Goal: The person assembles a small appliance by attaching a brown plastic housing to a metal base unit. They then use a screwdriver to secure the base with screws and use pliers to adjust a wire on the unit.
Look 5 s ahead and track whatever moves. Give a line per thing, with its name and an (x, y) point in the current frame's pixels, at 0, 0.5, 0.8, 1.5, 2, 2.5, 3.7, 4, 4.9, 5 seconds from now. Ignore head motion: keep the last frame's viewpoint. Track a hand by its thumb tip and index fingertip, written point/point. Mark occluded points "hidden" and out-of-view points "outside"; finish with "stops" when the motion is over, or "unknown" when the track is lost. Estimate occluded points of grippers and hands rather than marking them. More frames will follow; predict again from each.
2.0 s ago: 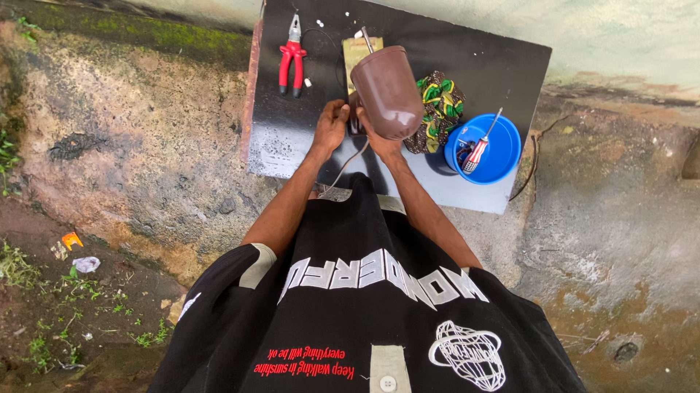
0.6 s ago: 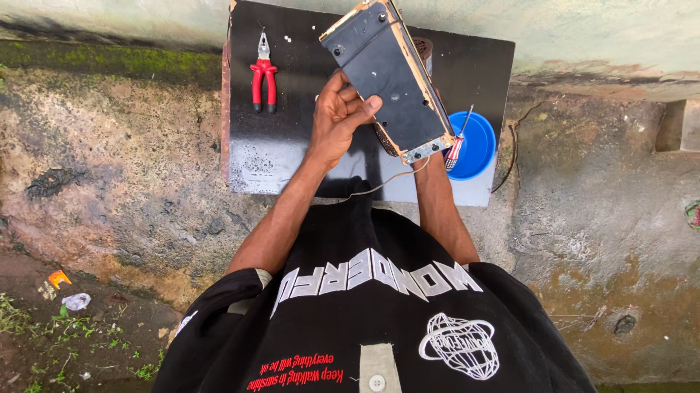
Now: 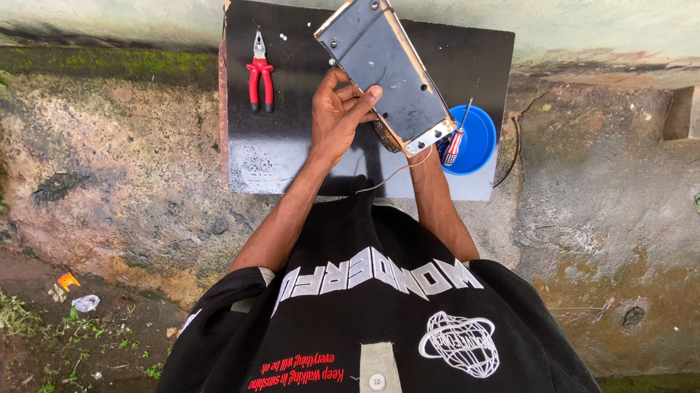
brown fan body with metal base: (385, 74) (372, 79) (370, 105) (365, 123) (375, 127) (382, 112) (356, 118) (354, 115) (361, 109) (361, 107)
left hand: (376, 90)/(362, 78) (356, 90)/(346, 76) (301, 86)/(291, 100) (265, 81)/(269, 90) (330, 118)/(320, 89) (377, 169)/(364, 131) (342, 87)/(358, 96) (315, 77)/(356, 86) (367, 104)/(362, 91) (365, 107)/(359, 86)
right hand: (413, 83)/(387, 78) (412, 91)/(388, 86) (418, 89)/(396, 90) (401, 98)/(381, 99) (387, 99)/(372, 101) (375, 84)/(361, 92) (369, 98)/(371, 71) (369, 95)/(371, 72) (381, 100)/(380, 87) (383, 93)/(379, 81)

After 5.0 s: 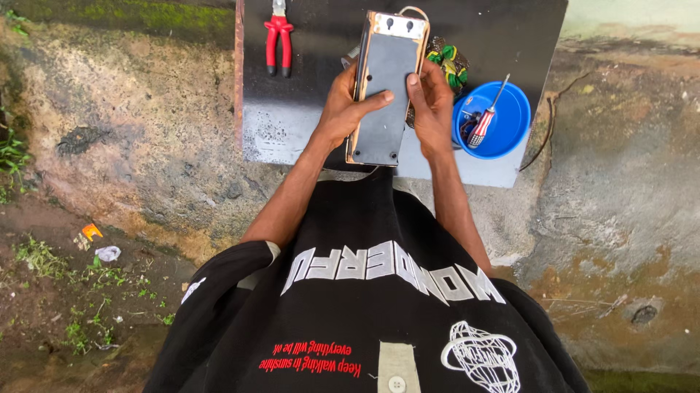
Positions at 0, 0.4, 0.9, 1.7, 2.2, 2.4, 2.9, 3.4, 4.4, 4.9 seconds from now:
brown fan body with metal base: (386, 90) (384, 87) (383, 87) (388, 81) (385, 76) (386, 75) (363, 65) (365, 64) (366, 70) (368, 69)
blue plastic bowl: (491, 120) (491, 120) (491, 120) (491, 120) (491, 120) (491, 120) (491, 120) (469, 88) stops
green patterned cloth: (447, 66) (447, 66) (447, 66) (447, 66) (447, 66) (447, 66) (447, 66) (447, 66) (400, 55) (418, 11)
left hand: (391, 91)/(386, 64) (380, 82)/(378, 63) (383, 88)/(380, 64) (379, 120)/(367, 79) (376, 111)/(365, 78) (376, 109)/(362, 77) (362, 100)/(350, 70) (365, 99)/(352, 71) (364, 102)/(349, 76) (364, 102)/(351, 77)
right hand: (413, 75)/(409, 60) (417, 81)/(409, 58) (392, 85)/(414, 55) (393, 82)/(417, 47) (422, 78)/(422, 62) (436, 84)/(439, 80) (491, 135)/(515, 134) (465, 120)/(481, 120) (407, 50)/(404, 20) (435, 6)/outside

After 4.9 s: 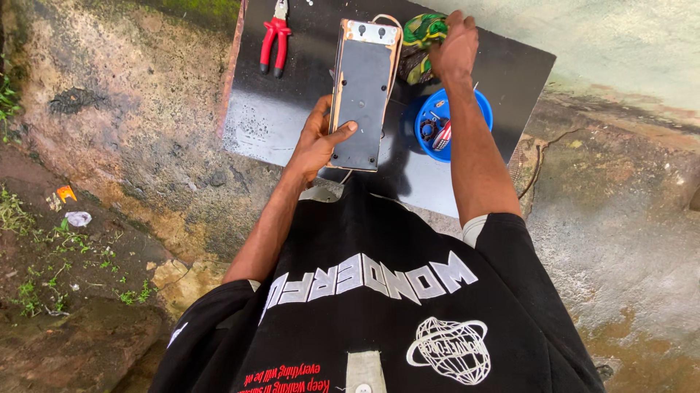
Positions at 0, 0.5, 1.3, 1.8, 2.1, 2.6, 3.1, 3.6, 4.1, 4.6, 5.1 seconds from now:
green patterned cloth: (421, 46) (435, 73) stops
screwdriver with striped handle: (443, 135) (443, 135) (472, 113) (521, 75) (476, 82) stops
right hand: (437, 44)/(448, 22) (456, 67)/(466, 55) (468, 103)/(471, 105) (514, 75)/(526, 56) (470, 89)/(473, 76) (464, 105)/(467, 107) (434, 137)/(440, 119) (455, 128)/(464, 117) (433, 140)/(435, 132) (431, 125)/(429, 122) (445, 124)/(449, 116)

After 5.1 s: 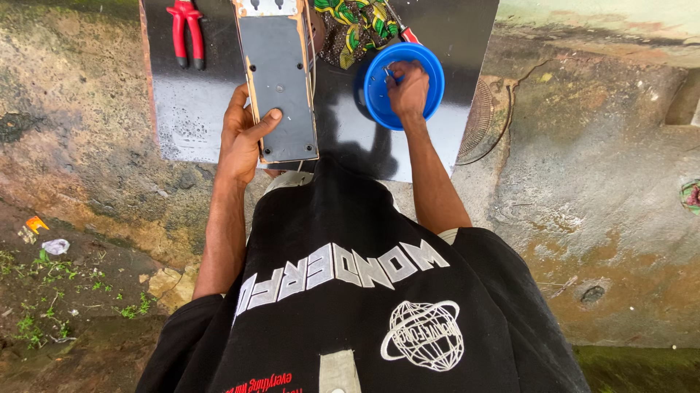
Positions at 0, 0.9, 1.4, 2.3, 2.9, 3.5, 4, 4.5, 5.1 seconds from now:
brown fan body with metal base: (277, 79) (278, 81) (276, 81) (277, 81) (286, 79) (290, 85) (289, 87) (291, 80) (299, 78)
small metal screw: hidden hidden hidden hidden hidden hidden hidden (258, 71) (243, 74)
left hand: (282, 110)/(266, 81) (280, 114)/(266, 84) (280, 113)/(265, 84) (281, 112)/(264, 82) (284, 113)/(269, 82) (288, 119)/(273, 84) (287, 113)/(273, 82) (289, 112)/(276, 81) (298, 115)/(280, 79)
right hand: (390, 81)/(393, 71) (407, 67)/(407, 73) (410, 73)/(404, 72) (410, 74)/(403, 72) (402, 78)/(400, 73) (390, 59)/(374, 61) (356, 70)/(357, 63) (282, 67)/(278, 61) (273, 71)/(276, 64)

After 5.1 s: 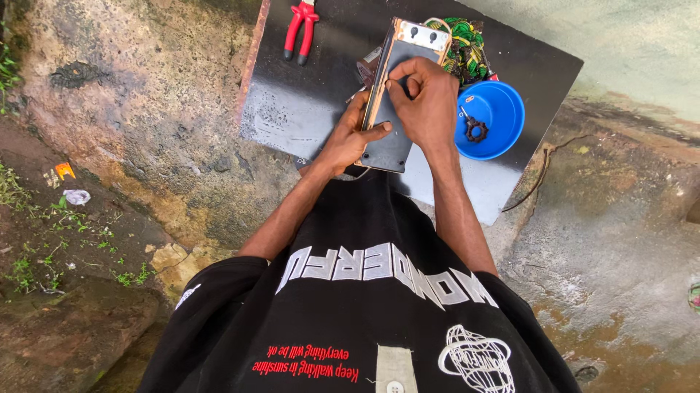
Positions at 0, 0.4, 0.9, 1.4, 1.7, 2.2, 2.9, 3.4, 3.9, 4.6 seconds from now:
brown fan body with metal base: (399, 95) (401, 97) (399, 98) (400, 98) (389, 100) (387, 98) (389, 101) (391, 101) (390, 101) (384, 91)
small metal screw: hidden hidden hidden hidden hidden (437, 99) (424, 100) (417, 97) (419, 84) (419, 84)
left hand: (390, 127)/(379, 93) (391, 129)/(383, 93) (389, 130)/(380, 97) (386, 130)/(378, 98) (381, 128)/(372, 101) (378, 126)/(370, 97) (378, 128)/(372, 97) (380, 129)/(373, 98) (378, 129)/(371, 97) (382, 112)/(370, 94)
right hand: (391, 84)/(398, 78) (392, 86)/(400, 80) (454, 71)/(450, 67) (434, 92)/(436, 89) (416, 100)/(423, 95) (431, 105)/(438, 94) (420, 102)/(425, 98) (415, 99)/(420, 96) (426, 93)/(428, 94) (505, 78)/(510, 73)

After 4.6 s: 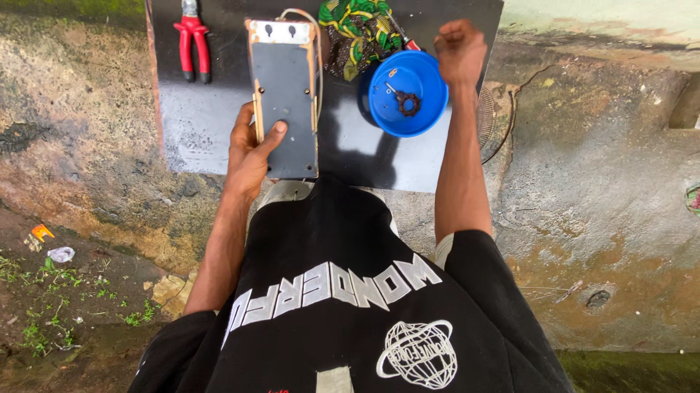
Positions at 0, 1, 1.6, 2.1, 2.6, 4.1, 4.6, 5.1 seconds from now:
brown fan body with metal base: (284, 98) (265, 93) (282, 106) (281, 107) (276, 108) (282, 109) (292, 106) (293, 107)
blue plastic bowl: (408, 93) (408, 93) (412, 96) (388, 104) (390, 110) stops
screwdriver with striped handle: (410, 44) hidden (431, 130) (431, 126) hidden hidden (394, 179) (394, 179)
dark notched plastic ring: (408, 104) (408, 104) (408, 104) (408, 104) (408, 104) (386, 102) stops
left hand: (286, 124)/(272, 104) (262, 114)/(256, 94) (273, 120)/(270, 107) (272, 121)/(269, 109) (267, 121)/(263, 107) (274, 123)/(272, 102) (282, 122)/(279, 102) (281, 124)/(281, 106)

